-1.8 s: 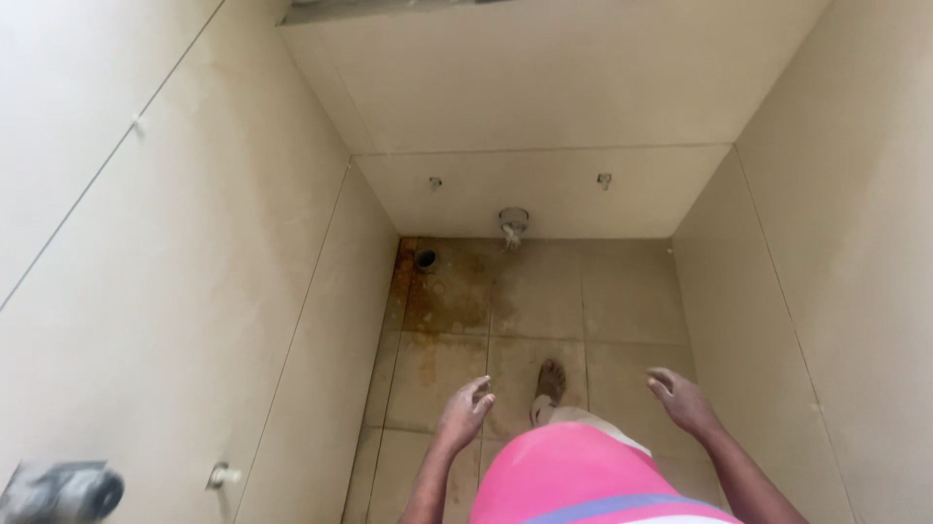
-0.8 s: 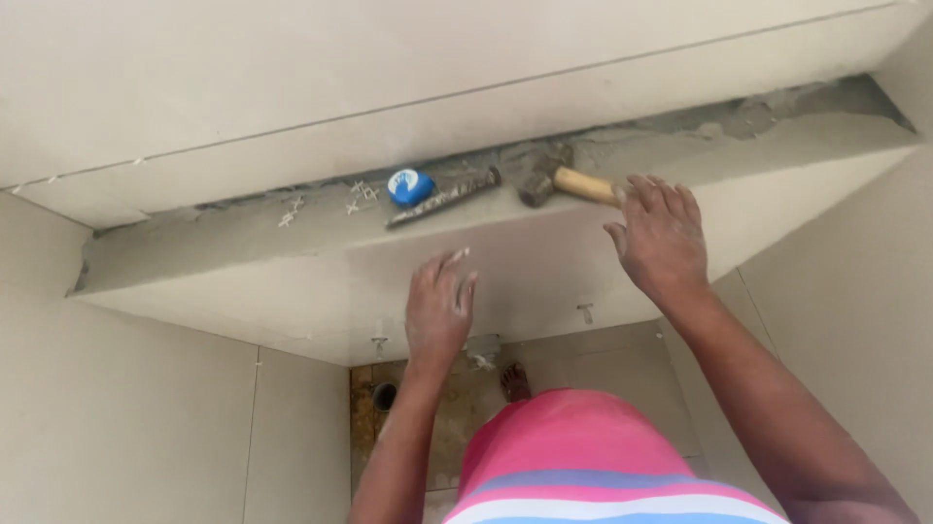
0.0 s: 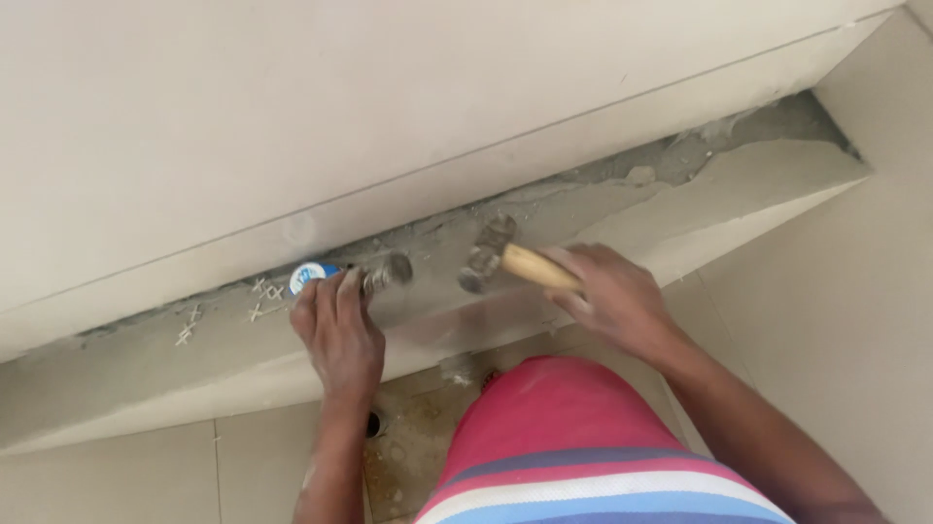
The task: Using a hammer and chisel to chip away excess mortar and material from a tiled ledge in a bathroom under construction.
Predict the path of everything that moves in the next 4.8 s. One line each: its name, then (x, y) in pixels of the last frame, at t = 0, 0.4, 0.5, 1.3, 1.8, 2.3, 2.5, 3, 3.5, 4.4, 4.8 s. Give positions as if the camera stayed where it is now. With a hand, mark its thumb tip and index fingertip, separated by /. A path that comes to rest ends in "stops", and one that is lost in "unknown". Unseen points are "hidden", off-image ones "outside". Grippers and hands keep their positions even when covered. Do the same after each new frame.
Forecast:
club hammer with wooden handle: (510, 259) (734, 303) (779, 326) (764, 393) (766, 405) (701, 374) (714, 388) (746, 417) (681, 396) (645, 348) (645, 351)
steel chisel: (376, 277) (546, 285) (577, 286) (599, 254) (600, 253) (594, 252) (594, 251) (593, 248) (591, 255) (583, 259) (581, 258)
left hand: (364, 291)/(361, 269) (602, 306)/(569, 290) (624, 295)/(589, 295) (626, 265)/(618, 263) (625, 266)/(621, 263) (627, 268)/(617, 264) (622, 267)/(616, 264) (618, 263)/(613, 263) (616, 269)/(612, 267) (608, 272)/(601, 272) (610, 272)/(601, 273)
right hand: (550, 296)/(547, 249) (674, 359)/(671, 331) (698, 368)/(702, 341) (680, 357)/(686, 341) (668, 359)/(669, 341) (643, 354)/(650, 329) (643, 346)/(649, 320) (650, 353)/(657, 338) (688, 382)/(666, 378) (648, 357)/(645, 341) (646, 357)/(640, 334)

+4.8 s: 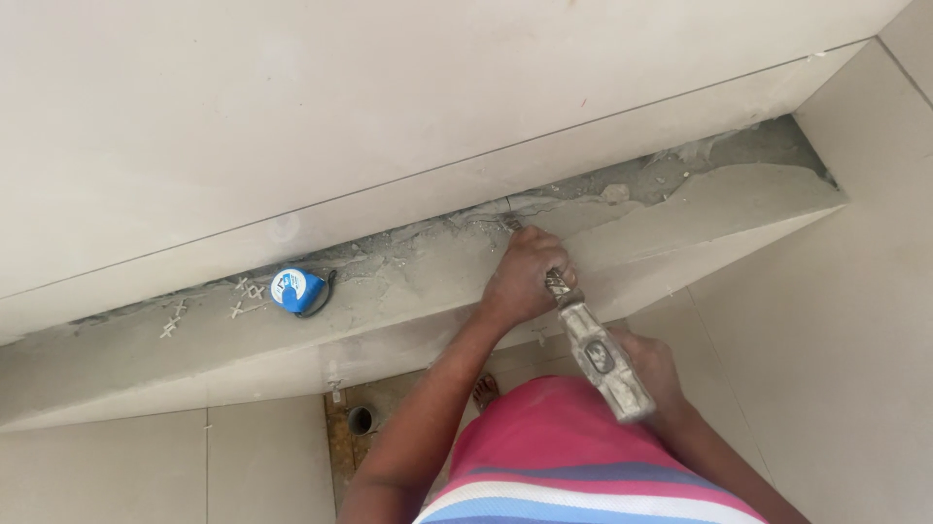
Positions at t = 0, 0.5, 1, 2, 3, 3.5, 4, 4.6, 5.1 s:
club hammer with wooden handle: (604, 361) (614, 360) (656, 379) (696, 417) (644, 349) (684, 399) (716, 422) (618, 350) (691, 389)
steel chisel: (544, 265) (551, 265) (555, 262) (557, 261) (555, 260) (556, 258) (554, 256) (558, 260) (529, 295)
left hand: (571, 281)/(561, 282) (577, 283)/(567, 280) (581, 284)/(572, 280) (584, 279)/(576, 277) (579, 273)/(572, 272) (582, 274)/(574, 271) (578, 275)/(572, 272) (584, 269)/(576, 268) (534, 298)/(547, 269)
right hand: (602, 368)/(598, 344) (603, 367)/(605, 335) (622, 361)/(624, 346) (626, 347)/(631, 347) (605, 344)/(618, 340) (602, 339)/(611, 339) (624, 356)/(632, 344) (605, 367)/(609, 344) (649, 391)/(659, 388)

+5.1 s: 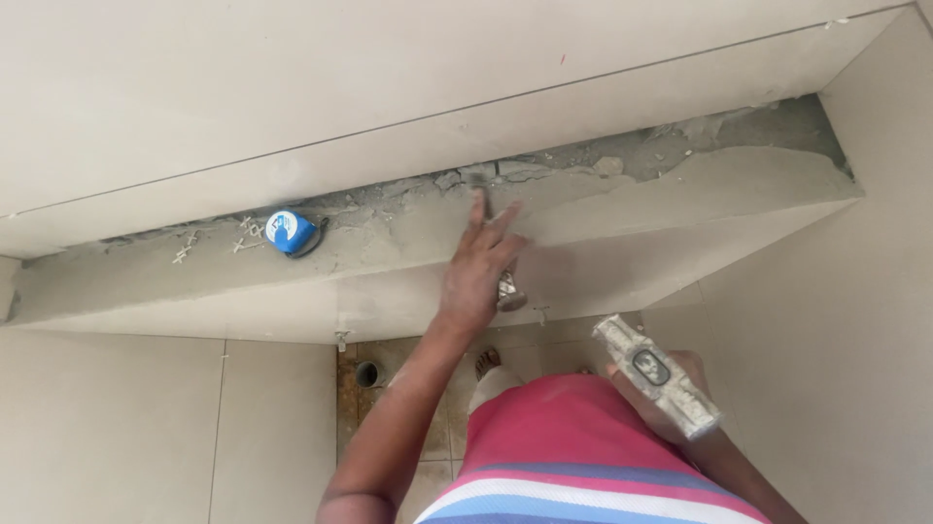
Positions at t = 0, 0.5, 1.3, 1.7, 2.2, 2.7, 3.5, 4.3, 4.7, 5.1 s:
club hammer with wooden handle: (655, 374) (693, 365) (693, 359) (679, 357) (673, 370) (658, 371) (662, 327) (746, 308) (848, 356) (731, 305)
steel chisel: (499, 262) (474, 246) (462, 211) (424, 234) (495, 197) (481, 190) (490, 226) (655, 236) (713, 204) (712, 196)
thick grey mortar chunk: (448, 180) (448, 180) (437, 181) (420, 195) (395, 216) stops
flat pale mortar shard: (520, 170) (520, 170) (520, 170) (520, 170) (520, 170) (515, 167) (476, 165) (480, 174) stops
left hand: (504, 266)/(517, 237) (492, 219)/(491, 219) (490, 202)/(491, 194) (447, 213)/(450, 208) (516, 192)/(521, 181) (511, 179)/(515, 173) (514, 202)/(518, 188) (664, 256)/(694, 213) (736, 210)/(732, 190) (746, 197)/(730, 183)
right hand: (612, 371)/(624, 370) (644, 371)/(656, 384) (645, 371)/(658, 391) (639, 371)/(651, 383) (638, 379)/(648, 391) (629, 383)/(637, 385) (638, 360)/(653, 341) (707, 337)/(715, 329) (770, 369)/(765, 353) (701, 330)/(733, 309)

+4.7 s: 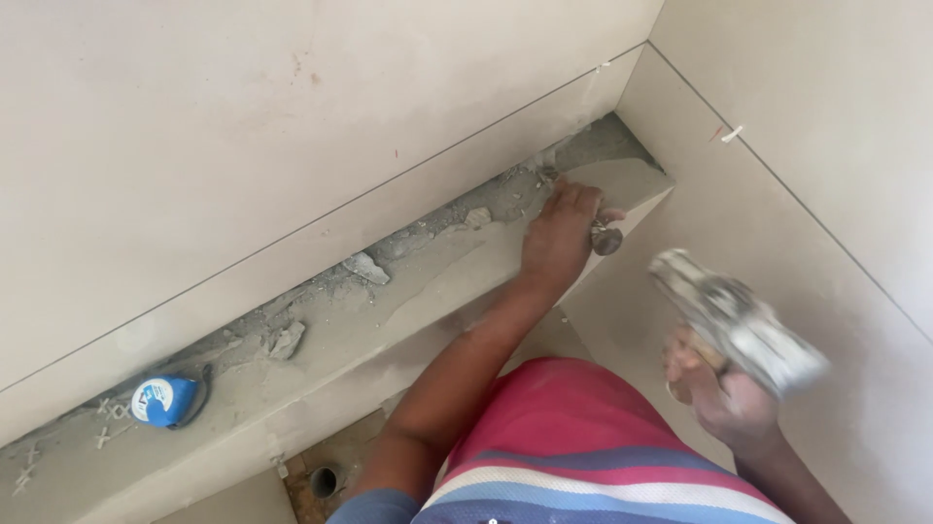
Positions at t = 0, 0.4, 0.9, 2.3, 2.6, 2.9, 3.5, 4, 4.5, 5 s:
club hammer with wooden handle: (732, 323) (634, 297) (641, 292) (849, 305) (723, 187) (884, 301) (832, 291) (865, 338) (875, 335) (850, 247)
steel chisel: (586, 218) (582, 213) (586, 207) (594, 151) (600, 150) (599, 158) (608, 167) (609, 154) stops
left hand: (606, 219)/(596, 202) (609, 207)/(592, 197) (610, 202)/(592, 201) (612, 174)/(601, 149) (613, 177)/(606, 158) (612, 184)/(606, 156) (616, 187)/(611, 165) (618, 178)/(617, 155) (615, 175)/(612, 150) (615, 172)/(619, 146)
right hand: (680, 356)/(673, 340) (618, 328)/(637, 301) (624, 316)/(630, 313) (751, 324)/(734, 279) (702, 236)/(689, 241) (767, 340)/(753, 288) (746, 304)/(720, 263) (767, 339)/(743, 307) (859, 348)/(825, 316) (787, 304)/(758, 278)

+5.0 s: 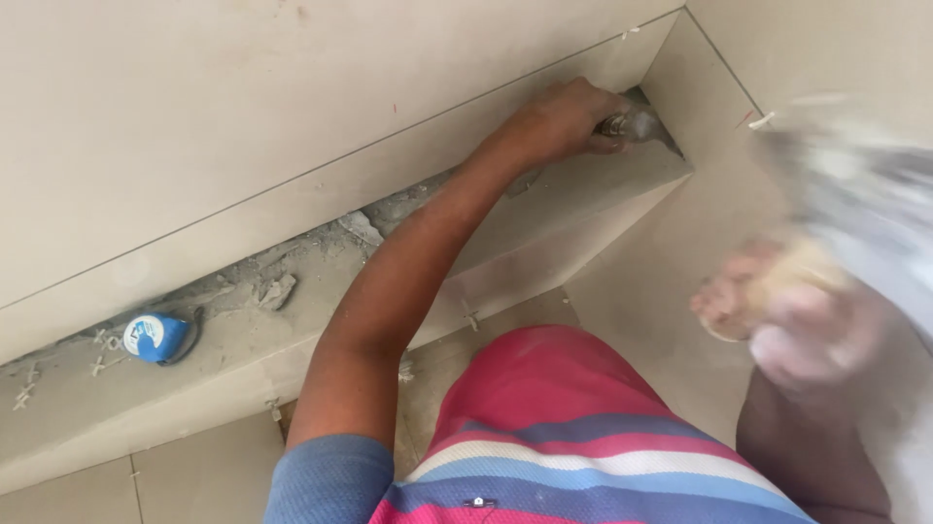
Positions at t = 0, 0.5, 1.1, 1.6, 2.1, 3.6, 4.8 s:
club hammer with wooden handle: (853, 233) (792, 186) (800, 208) (710, 188) (867, 292) (896, 367) (890, 263)
steel chisel: (615, 127) (620, 137) (606, 128) (603, 109) (602, 97) (612, 128) (621, 135)
left hand: (624, 150)/(630, 123) (622, 159)/(633, 131) (617, 151)/(632, 119) (616, 137)/(625, 101) (619, 113)/(622, 85) (612, 143)/(621, 115) (621, 149)/(633, 116)
right hand: (780, 288)/(755, 262) (766, 259)/(725, 242) (762, 271)/(708, 248) (708, 256)/(662, 250) (825, 371)/(785, 310) (860, 372)/(794, 302) (851, 338)/(773, 297)

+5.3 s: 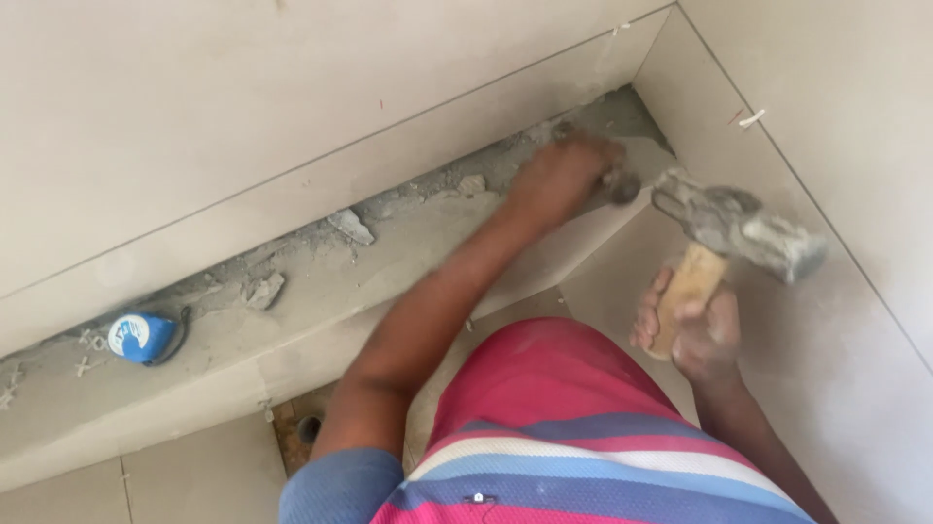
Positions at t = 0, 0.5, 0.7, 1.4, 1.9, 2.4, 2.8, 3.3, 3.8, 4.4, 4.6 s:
club hammer with wooden handle: (725, 240) (840, 396) (806, 427) (677, 301) (729, 370) (835, 385) (709, 301) (677, 284) (667, 278) (685, 289) (833, 427)
steel chisel: (601, 167) (579, 207) (583, 201) (585, 194) (585, 192) (582, 187) (585, 180) stops
left hand: (602, 178)/(613, 166) (584, 219)/(600, 202) (586, 212)/(600, 196) (589, 202)/(600, 184) (589, 199)/(597, 185) (585, 195)/(595, 186) (591, 191)/(599, 181) (597, 194)/(605, 183) stops
right hand: (696, 306)/(661, 289) (751, 410)/(742, 373) (672, 362)/(697, 344) (641, 317)/(648, 317) (642, 335)/(659, 315) (714, 363)/(710, 349) (646, 316)/(654, 307) (628, 304)/(635, 310) (633, 297)/(637, 308) (632, 307)/(644, 309) (687, 353)/(687, 349)

